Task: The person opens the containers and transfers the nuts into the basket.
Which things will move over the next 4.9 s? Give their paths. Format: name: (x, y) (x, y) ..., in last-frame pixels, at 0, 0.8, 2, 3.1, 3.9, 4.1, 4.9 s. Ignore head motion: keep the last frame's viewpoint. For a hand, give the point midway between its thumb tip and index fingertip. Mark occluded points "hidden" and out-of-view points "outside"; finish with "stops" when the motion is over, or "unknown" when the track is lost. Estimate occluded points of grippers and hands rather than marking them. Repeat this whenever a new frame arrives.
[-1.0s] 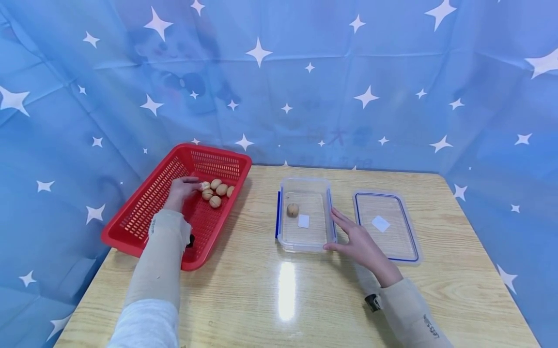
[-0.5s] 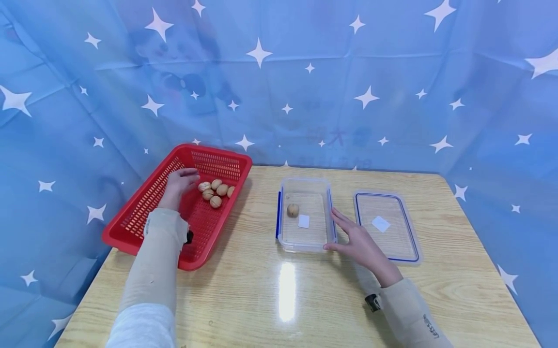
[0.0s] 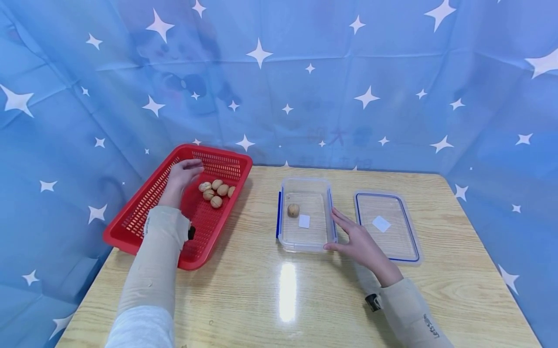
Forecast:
light brown walnut: (294, 210) (294, 210) (294, 210) (294, 210) (294, 210) (299, 212) (319, 219)
left hand: (207, 163) (217, 151) (253, 146) (288, 175) (315, 202) (319, 203) (330, 220)

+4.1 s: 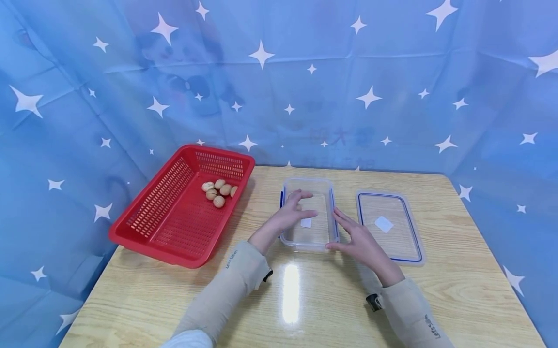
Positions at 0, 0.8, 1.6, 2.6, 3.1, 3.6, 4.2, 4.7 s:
light brown walnut: (301, 211) (321, 219) (322, 223) (325, 221) (325, 213) (308, 167) (234, 138) (204, 166)
left hand: (321, 203) (332, 219) (333, 223) (333, 219) (331, 209) (312, 164) (239, 136) (210, 161)

